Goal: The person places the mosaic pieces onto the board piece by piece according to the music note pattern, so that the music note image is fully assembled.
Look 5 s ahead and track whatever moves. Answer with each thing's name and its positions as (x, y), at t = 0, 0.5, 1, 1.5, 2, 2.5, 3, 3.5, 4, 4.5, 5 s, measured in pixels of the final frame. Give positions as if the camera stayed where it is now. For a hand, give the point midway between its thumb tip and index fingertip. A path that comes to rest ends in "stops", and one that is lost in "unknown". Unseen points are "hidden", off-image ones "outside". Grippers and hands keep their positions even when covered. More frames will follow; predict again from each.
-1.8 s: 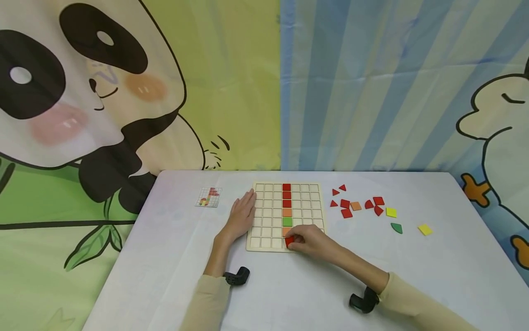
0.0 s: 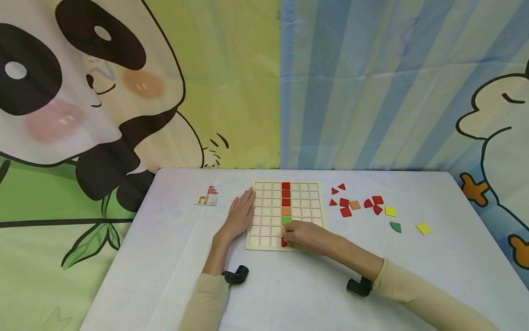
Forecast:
yellow square tile: (390, 211) (390, 211) (390, 211) (390, 211) (388, 212) (388, 211) (387, 210) (301, 228) (274, 232) stops
right hand: (286, 248) (287, 247) (349, 221) (389, 214) (389, 217) (389, 218) (385, 216) (301, 233) (274, 238) (273, 236) (281, 239)

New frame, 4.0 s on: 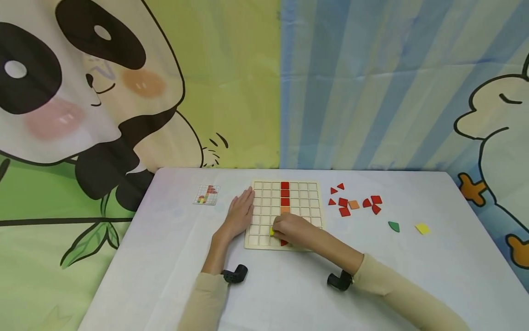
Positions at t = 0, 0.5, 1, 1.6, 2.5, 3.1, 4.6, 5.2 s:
yellow square tile: (422, 229) (422, 229) (422, 229) (422, 227) (422, 225) (354, 219) (272, 240) (275, 240)
right hand: (273, 237) (272, 235) (280, 238) (397, 218) (425, 232) (352, 226) (275, 246) (279, 257)

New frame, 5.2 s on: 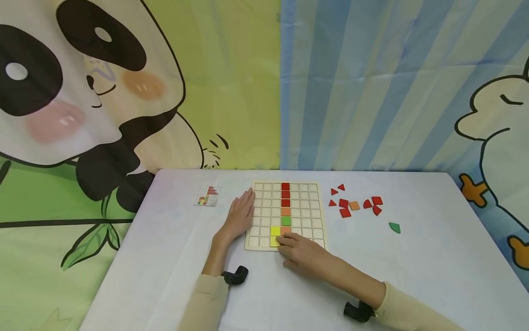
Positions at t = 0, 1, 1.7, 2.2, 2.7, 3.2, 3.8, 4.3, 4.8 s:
red quarter-circle tile: hidden (376, 208) (379, 210) (378, 212) (313, 208) (275, 215) (275, 220) stops
right hand: (280, 258) (373, 211) (376, 213) (373, 215) (305, 213) (270, 216) (270, 224) (269, 223) (298, 211)

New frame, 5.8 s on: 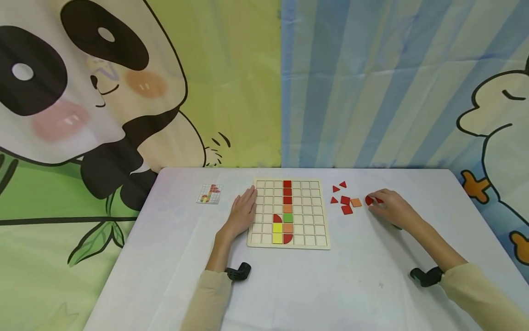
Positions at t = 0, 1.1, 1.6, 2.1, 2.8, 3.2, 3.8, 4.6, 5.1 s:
red quarter-circle tile: (369, 200) (365, 199) (315, 205) (270, 217) stops
right hand: (368, 204) (361, 203) (312, 209) (267, 221) (266, 222) (264, 222) (269, 222) (357, 203) (377, 201)

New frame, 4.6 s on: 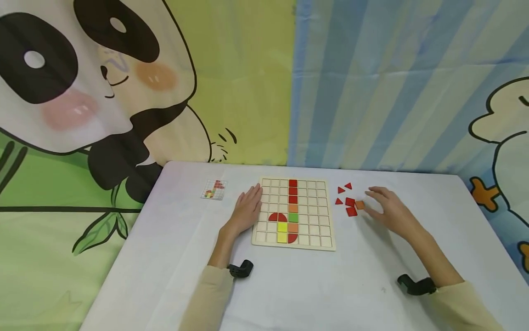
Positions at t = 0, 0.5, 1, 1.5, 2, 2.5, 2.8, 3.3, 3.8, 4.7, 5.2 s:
orange square tile: (360, 205) (360, 205) (360, 205) (360, 205) (360, 204) (343, 204) (292, 228) (271, 230) stops
right hand: (362, 205) (383, 204) (383, 207) (381, 206) (358, 212) (340, 211) (291, 233) (271, 236) stops

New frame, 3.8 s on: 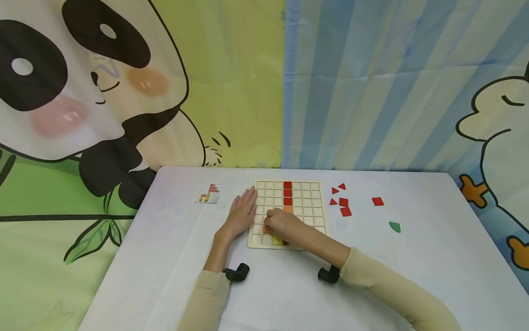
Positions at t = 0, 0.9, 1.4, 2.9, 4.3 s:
green quarter-circle tile: (395, 226) (395, 226) (395, 226) (395, 226) (291, 238)
right hand: (266, 231) (264, 235) (264, 235) (394, 230) (292, 242)

